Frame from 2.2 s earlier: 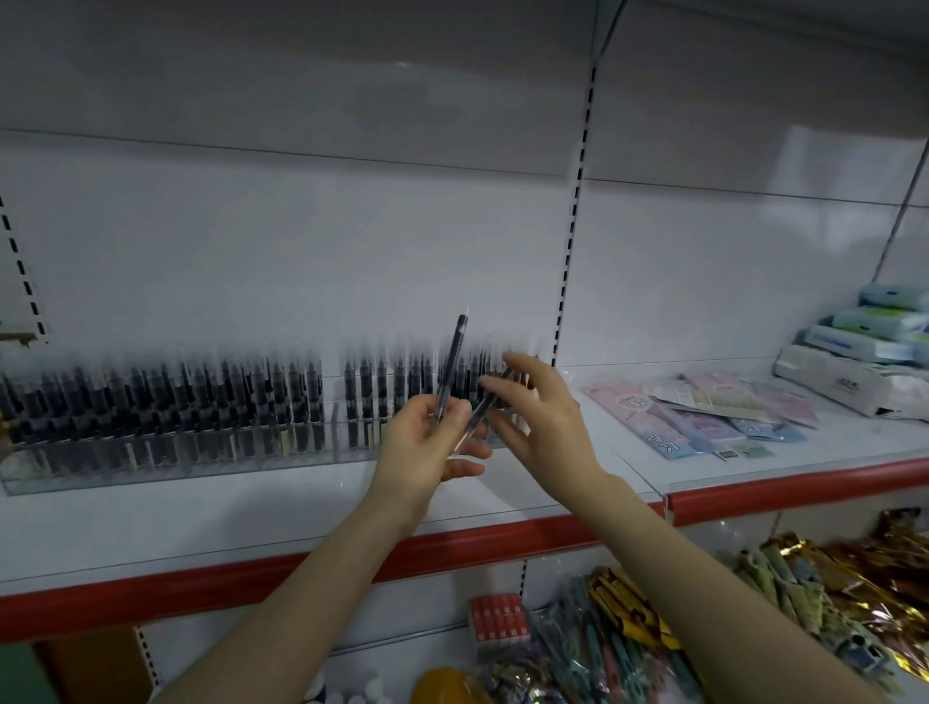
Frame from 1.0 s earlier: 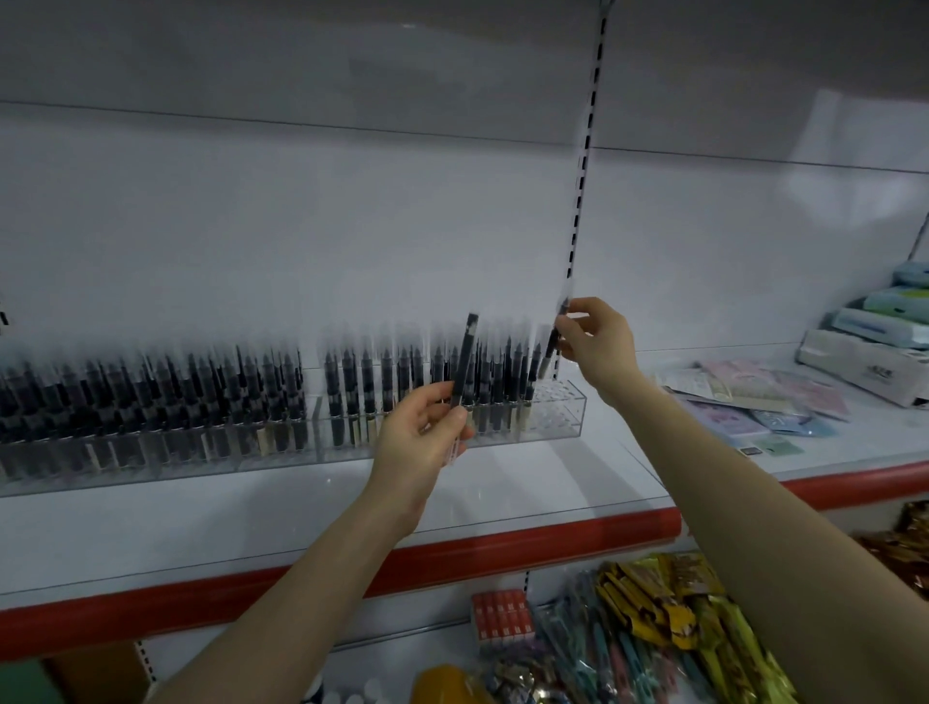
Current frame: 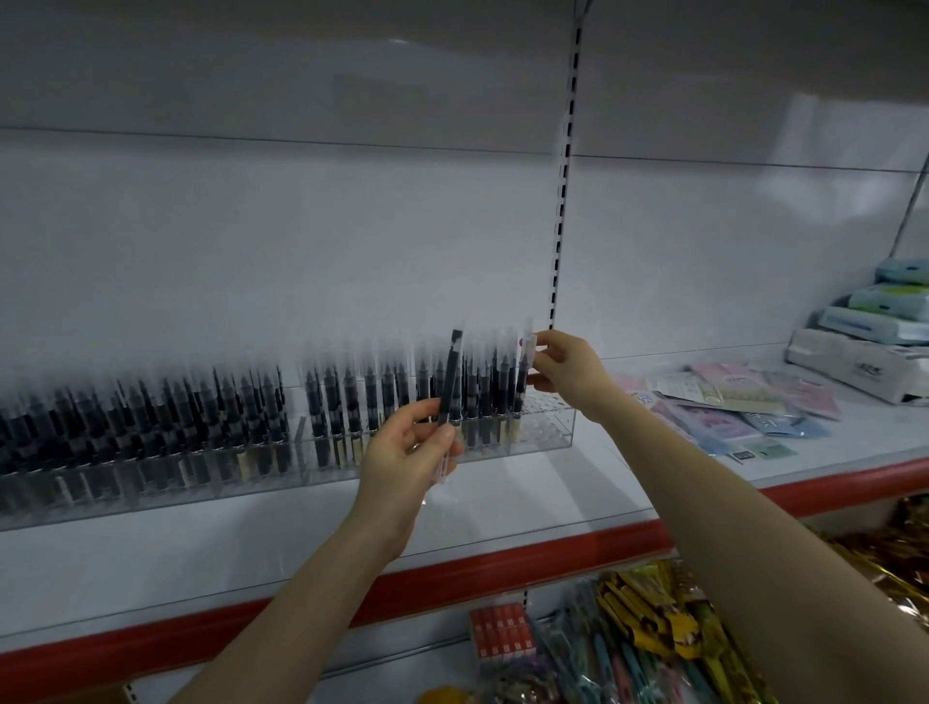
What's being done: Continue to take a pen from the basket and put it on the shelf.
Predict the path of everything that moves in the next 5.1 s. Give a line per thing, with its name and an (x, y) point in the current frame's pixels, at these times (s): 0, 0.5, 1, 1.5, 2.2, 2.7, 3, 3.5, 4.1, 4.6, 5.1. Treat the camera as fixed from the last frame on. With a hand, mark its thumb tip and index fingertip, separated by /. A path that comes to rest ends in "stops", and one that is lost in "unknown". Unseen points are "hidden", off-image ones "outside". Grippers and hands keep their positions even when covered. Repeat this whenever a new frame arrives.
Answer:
black gel pen: (523, 372) (523, 374) (521, 381) (519, 390) hidden hidden hidden hidden hidden hidden hidden
black gel pen: (447, 398) (453, 400) (450, 405) (463, 406) (555, 360) (548, 342) (535, 354) (528, 371) (525, 383) stops
left hand: (453, 425)/(448, 397) (458, 429)/(457, 404) (455, 432)/(454, 405) (468, 425)/(460, 397) (507, 496)/(490, 452) (510, 535)/(492, 513) (507, 534)/(491, 508) (509, 536)/(494, 510) (507, 537)/(492, 508) (511, 536)/(494, 512) (466, 667)/(461, 647)
right hand: (527, 350)/(518, 349) (528, 351)/(518, 346) (528, 365)/(520, 360) (531, 364)/(521, 354) (549, 365)/(552, 349) (555, 335)/(555, 327) (541, 348)/(537, 341) (533, 372)/(529, 363) (530, 383)/(528, 378) (532, 391)/(540, 377) (479, 490)/(473, 505)

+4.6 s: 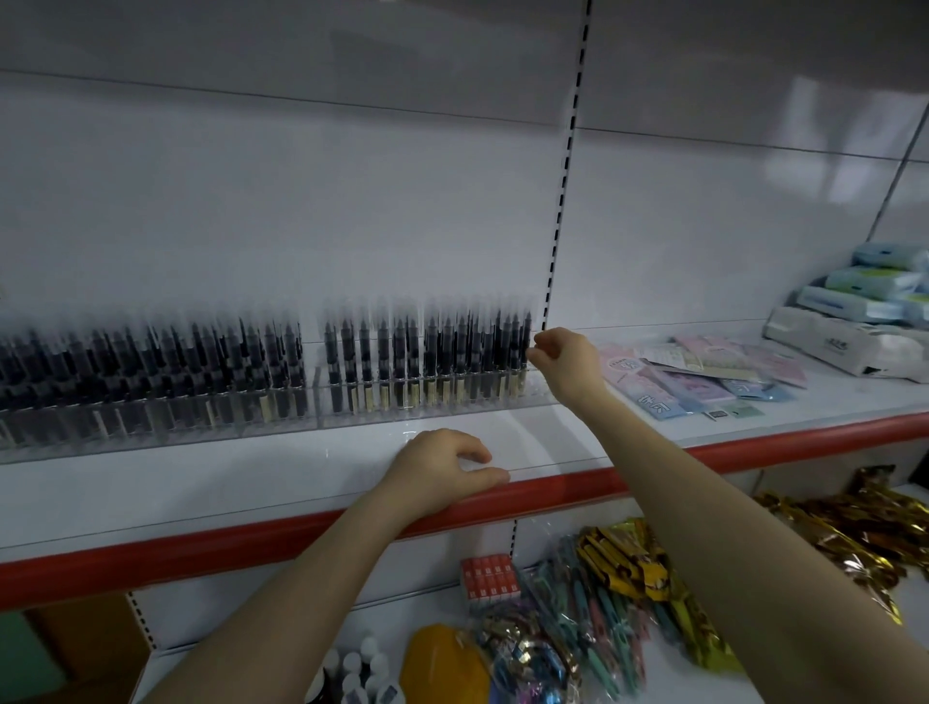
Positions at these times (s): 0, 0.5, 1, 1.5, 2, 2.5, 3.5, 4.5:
black gel pen: hidden hidden outside outside outside outside (325, 675) (540, 369)
black gel pen: hidden hidden hidden outside outside outside (334, 563) (468, 386)
black gel pen: hidden hidden hidden outside outside outside (310, 590) (442, 402)
left hand: (510, 471)/(494, 453) (475, 564)/(468, 554) outside outside outside outside (339, 604)/(328, 613) (457, 398)/(465, 416)
right hand: (531, 348)/(538, 337) (487, 423)/(481, 437) outside outside outside outside (373, 682)/(362, 675) (549, 332)/(554, 327)

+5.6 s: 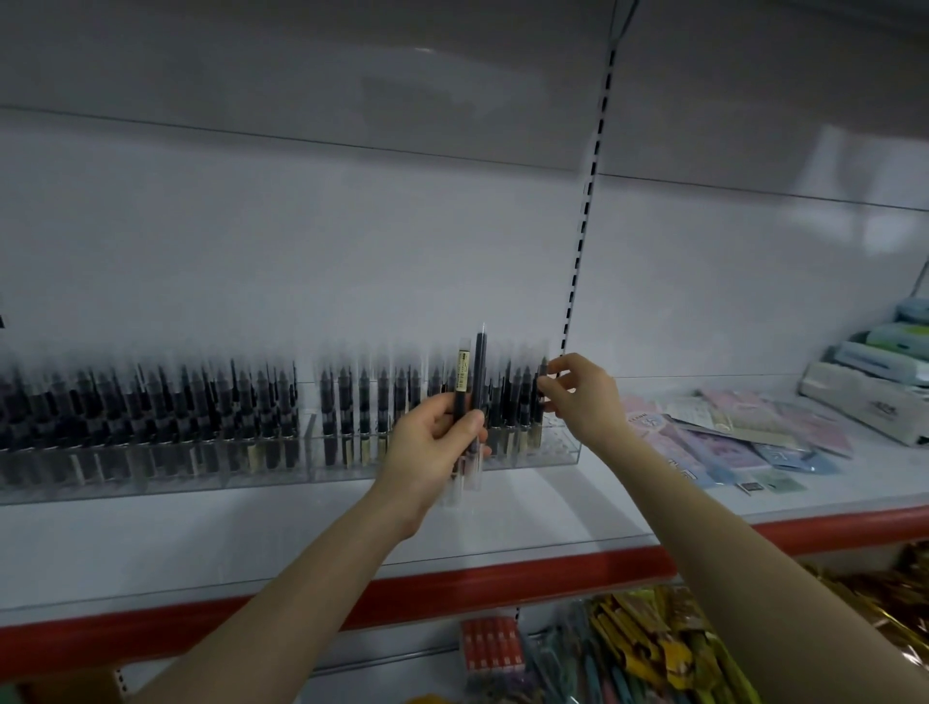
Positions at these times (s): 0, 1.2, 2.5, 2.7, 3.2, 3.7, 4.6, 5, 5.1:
black gel pen: (479, 399) (515, 426) (609, 352) (578, 352) (555, 375) (550, 391) (550, 391) hidden hidden
black gel pen: (459, 418) (485, 439) (504, 430) (502, 431) (500, 437) (493, 417) (580, 386) (566, 374) (562, 374)
left hand: (479, 413)/(489, 405) (514, 434)/(516, 422) (498, 410)/(493, 404) (487, 400)/(484, 409) (489, 410)/(465, 374) (460, 406)/(454, 410) (524, 530)/(494, 478) (523, 535)/(488, 512) (522, 534)/(488, 511)
right hand: (541, 375)/(544, 370) (519, 376)/(521, 374) (606, 350)/(608, 343) (579, 349)/(578, 345) (555, 374)/(555, 367) (576, 380)/(579, 374) (599, 366)/(598, 370) (577, 350)/(575, 341) (573, 348)/(569, 339)

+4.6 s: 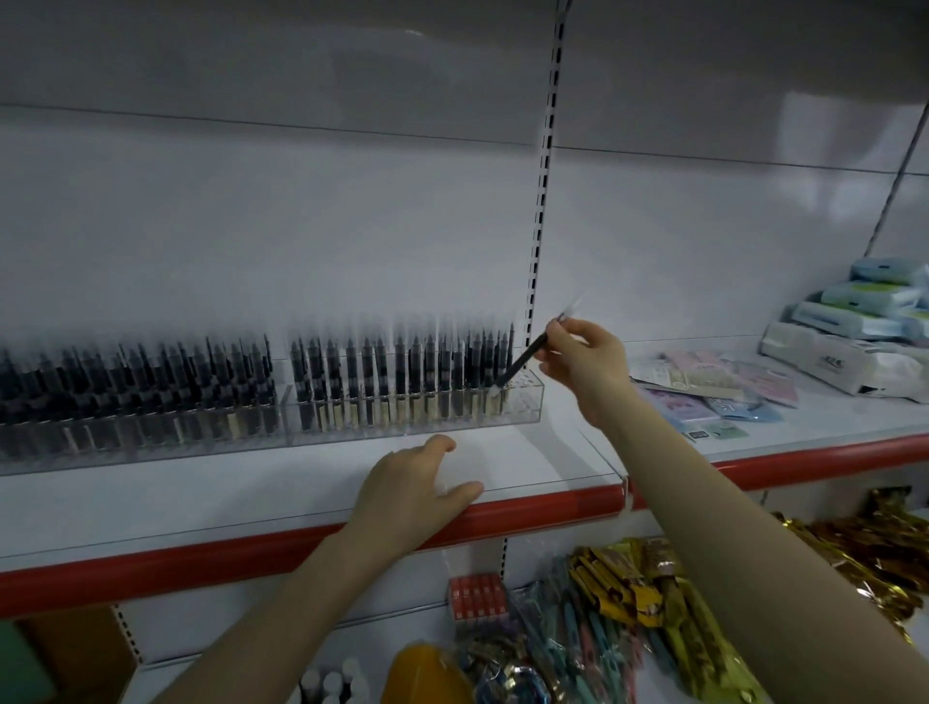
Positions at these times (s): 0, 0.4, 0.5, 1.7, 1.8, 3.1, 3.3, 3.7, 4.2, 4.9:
black gel pen: (534, 347) (525, 337) (521, 338) (495, 371) (495, 371) hidden hidden hidden hidden hidden
black gel pen: hidden hidden hidden hidden hidden hidden hidden outside outside (390, 562)
black gel pen: hidden hidden hidden hidden hidden hidden hidden outside outside (340, 514)
black gel pen: hidden hidden hidden hidden hidden hidden hidden outside outside (305, 516)
left hand: (479, 475)/(455, 433) (480, 480)/(452, 464) (480, 479)/(452, 463) (457, 519)/(451, 501) (425, 581)/(424, 559) outside outside outside outside (340, 571)/(333, 583)
right hand: (549, 327)/(548, 330) (531, 314)/(531, 306) (527, 312)/(526, 305) (510, 389)/(506, 390) (480, 431)/(467, 438) outside outside outside outside (406, 564)/(410, 521)

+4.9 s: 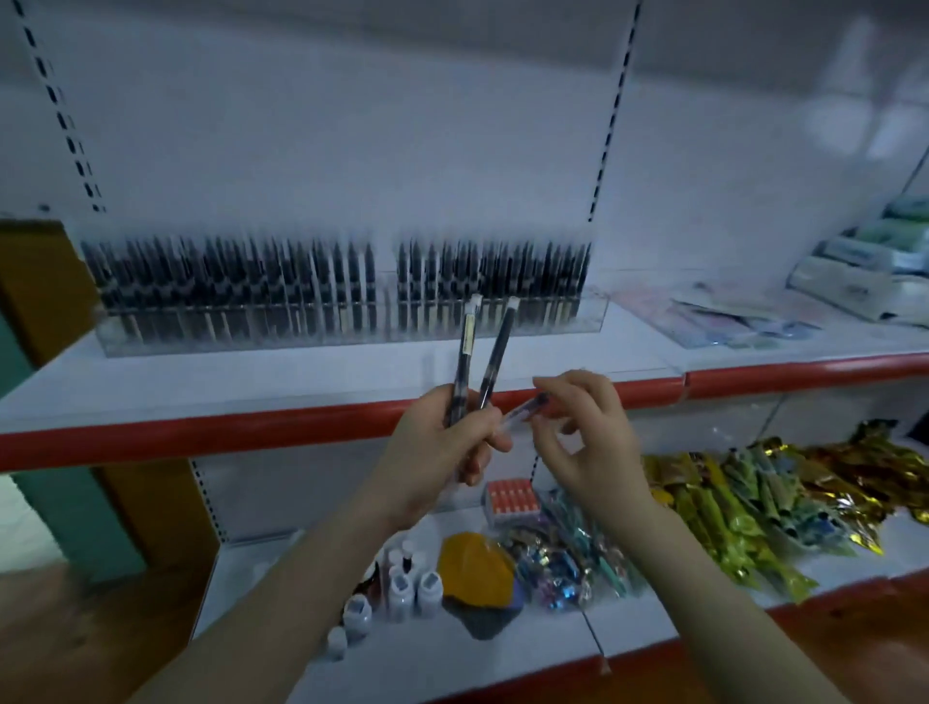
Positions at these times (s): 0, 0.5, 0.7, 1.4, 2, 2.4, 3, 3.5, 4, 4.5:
black gel pen: (528, 408) (606, 305) (625, 262) (596, 241) (590, 265) (591, 268) (586, 273) hidden hidden hidden
black gel pen: (492, 369) (531, 304) (533, 286) (539, 257) (546, 256) (549, 256) (547, 262) (558, 285) (650, 234) (609, 244)
black gel pen: hidden (493, 330) (492, 306) (503, 272) (509, 273) (512, 272) (508, 273) (526, 261) (545, 292) (546, 307)
black gel pen: (463, 370) (501, 317) (500, 302) (508, 263) (515, 262) (518, 261) (514, 261) (520, 269) (539, 270) (536, 275)
left hand: (493, 411)/(491, 418) (527, 329)/(528, 339) (523, 319)/(528, 316) (533, 292)/(533, 282) (544, 289)/(542, 279) (546, 287)/(545, 278) (542, 287)/(541, 279) (555, 264)/(558, 282) (545, 285)/(553, 296) (553, 297)/(542, 269)
right hand: (538, 411)/(535, 383) (600, 299)/(610, 292) (627, 249)/(631, 246) (598, 218)/(607, 217) (586, 244)/(596, 246) (586, 246)/(598, 248) (603, 246)/(610, 238) (565, 276)/(551, 268) (650, 230)/(641, 229) (615, 238)/(611, 239)

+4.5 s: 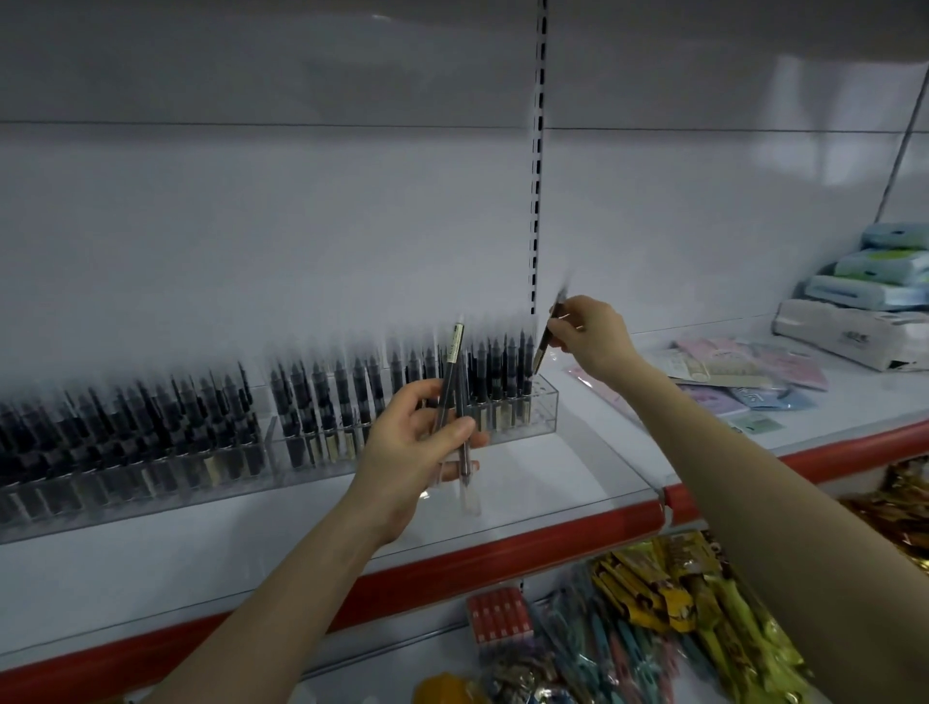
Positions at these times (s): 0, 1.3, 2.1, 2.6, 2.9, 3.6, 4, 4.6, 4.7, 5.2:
black gel pen: (550, 327) (529, 358) hidden hidden hidden hidden hidden hidden hidden hidden
black gel pen: (463, 433) (433, 416) (477, 373) (551, 352) (542, 337) (534, 360) (533, 364) (532, 365) (537, 357) (537, 357)
black gel pen: (446, 392) (398, 379) (399, 382) (447, 385) (437, 410) (443, 436) (443, 437) (453, 411) (456, 393) (504, 393)
left hand: (469, 421)/(455, 380) (447, 399)/(385, 329) (433, 379)/(432, 393) (445, 401)/(454, 381) (443, 402)/(441, 379) (448, 414)/(421, 360) (448, 411)/(406, 341) (410, 383)/(385, 369) (410, 379)/(383, 372) (486, 413)/(462, 420)
right hand: (555, 320)/(552, 320) (490, 379)/(484, 399) (525, 346)/(525, 352) (564, 312)/(570, 297) (556, 309)/(556, 294) (540, 342)/(538, 329) (540, 343)/(538, 332) (540, 346)/(537, 327) (548, 347)/(555, 324) (529, 370)/(518, 377)

